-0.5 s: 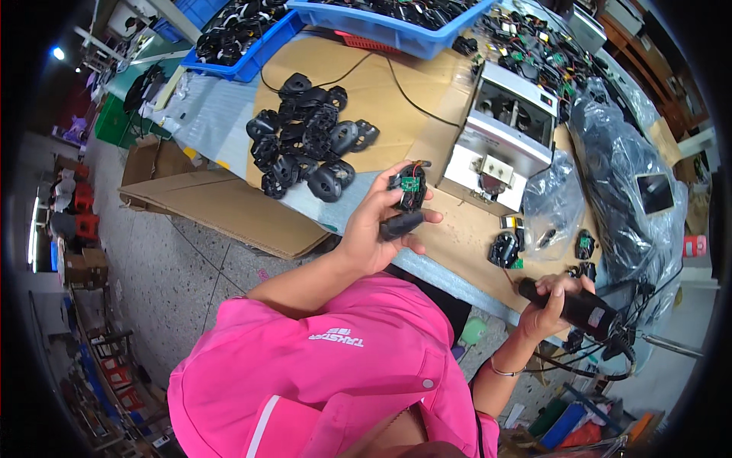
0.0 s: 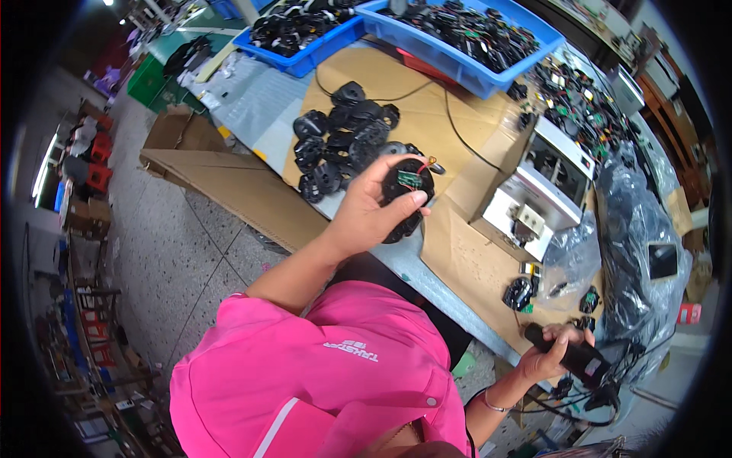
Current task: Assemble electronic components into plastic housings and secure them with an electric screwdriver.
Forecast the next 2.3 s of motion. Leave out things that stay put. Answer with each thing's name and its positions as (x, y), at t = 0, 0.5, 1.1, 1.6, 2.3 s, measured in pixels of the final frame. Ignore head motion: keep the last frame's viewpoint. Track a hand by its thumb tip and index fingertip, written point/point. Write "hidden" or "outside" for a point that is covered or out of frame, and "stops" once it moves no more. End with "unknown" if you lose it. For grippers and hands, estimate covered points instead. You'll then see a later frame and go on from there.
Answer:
black plastic housing with green circuit board: (407, 190) (260, 92) (280, 106) (286, 109) (279, 111)
left hand: (420, 195)/(420, 155) (270, 88)/(267, 86) (284, 106)/(271, 96) (285, 116)/(279, 102) (286, 112)/(279, 98)

